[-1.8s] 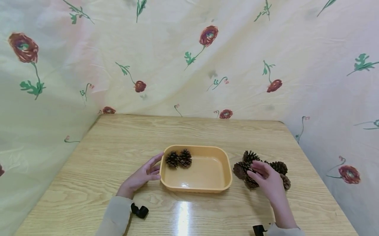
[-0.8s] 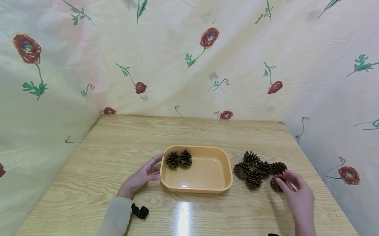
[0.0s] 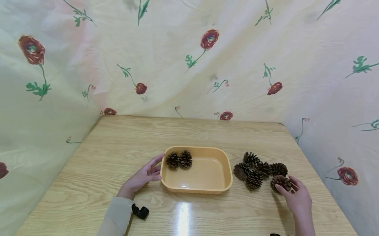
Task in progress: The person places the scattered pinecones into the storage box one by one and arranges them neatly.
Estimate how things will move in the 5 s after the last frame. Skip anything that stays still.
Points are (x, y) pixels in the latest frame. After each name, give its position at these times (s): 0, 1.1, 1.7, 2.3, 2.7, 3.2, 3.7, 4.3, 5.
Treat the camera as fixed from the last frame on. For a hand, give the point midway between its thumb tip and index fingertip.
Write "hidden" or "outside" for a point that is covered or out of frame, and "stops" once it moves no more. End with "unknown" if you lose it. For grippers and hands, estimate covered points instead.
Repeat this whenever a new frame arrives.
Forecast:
round brown pinecone: (281, 184) (280, 183) (270, 171) (250, 158) (235, 157) (215, 157) (204, 158) (200, 160) (200, 161)
right hand: (290, 179) (288, 180) (277, 170) (257, 157) (242, 156) (222, 156) (211, 157) (207, 159) (210, 160)

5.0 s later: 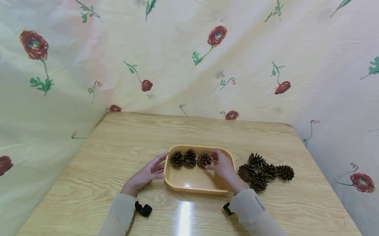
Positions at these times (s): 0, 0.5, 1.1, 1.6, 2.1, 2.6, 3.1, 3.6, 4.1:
right hand: (215, 159) (226, 162) (247, 164) (265, 166) (267, 172) (267, 175) stops

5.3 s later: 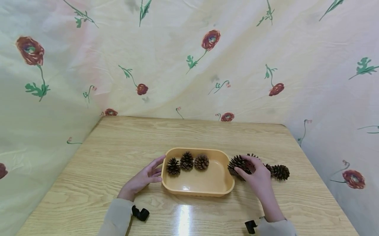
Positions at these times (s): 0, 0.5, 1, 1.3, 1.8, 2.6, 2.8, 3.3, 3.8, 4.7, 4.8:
large dark pinecone: (238, 165) (227, 164) (223, 163) (222, 162) (220, 162) (216, 164) stops
right hand: (244, 162) (234, 161) (229, 160) (228, 159) (227, 160) (227, 160) (228, 160) (236, 160) (246, 165) (251, 170) (251, 170)

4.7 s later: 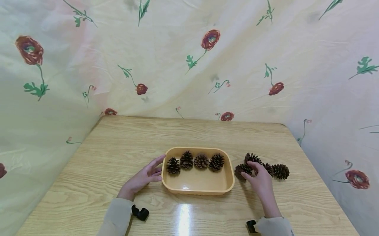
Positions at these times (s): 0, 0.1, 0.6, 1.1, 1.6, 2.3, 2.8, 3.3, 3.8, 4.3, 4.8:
flat-based dark pinecone: (243, 172) (243, 172) (243, 172) (245, 173) (245, 171) (237, 165) (225, 165) (215, 167) (201, 169) (187, 173) (178, 180)
right hand: (251, 168) (251, 168) (253, 169) (254, 170) (255, 169) (247, 162) (235, 164) (224, 165) (211, 168) (196, 172) (186, 177)

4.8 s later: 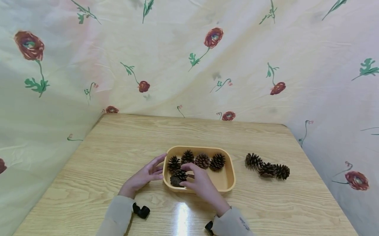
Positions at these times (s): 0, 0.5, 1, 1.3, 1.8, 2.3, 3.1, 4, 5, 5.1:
right hand: (186, 175) (182, 175) (181, 175) (183, 176) (183, 177) (187, 175) (208, 174) (252, 167) (288, 167) (289, 168)

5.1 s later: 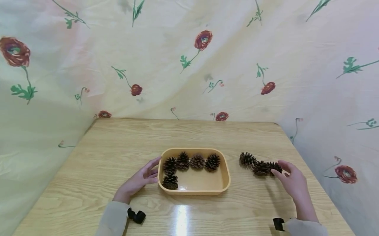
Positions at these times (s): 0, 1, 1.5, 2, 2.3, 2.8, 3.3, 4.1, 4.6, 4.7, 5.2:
small dark pinecone: (275, 168) (274, 169) (274, 169) (275, 169) (277, 169) (278, 164) (269, 161) (245, 163) (226, 168) (222, 168) (201, 174)
right hand: (281, 165) (284, 166) (284, 167) (285, 167) (287, 168) (289, 164) (278, 160) (255, 162) (234, 166) (230, 167) (210, 174)

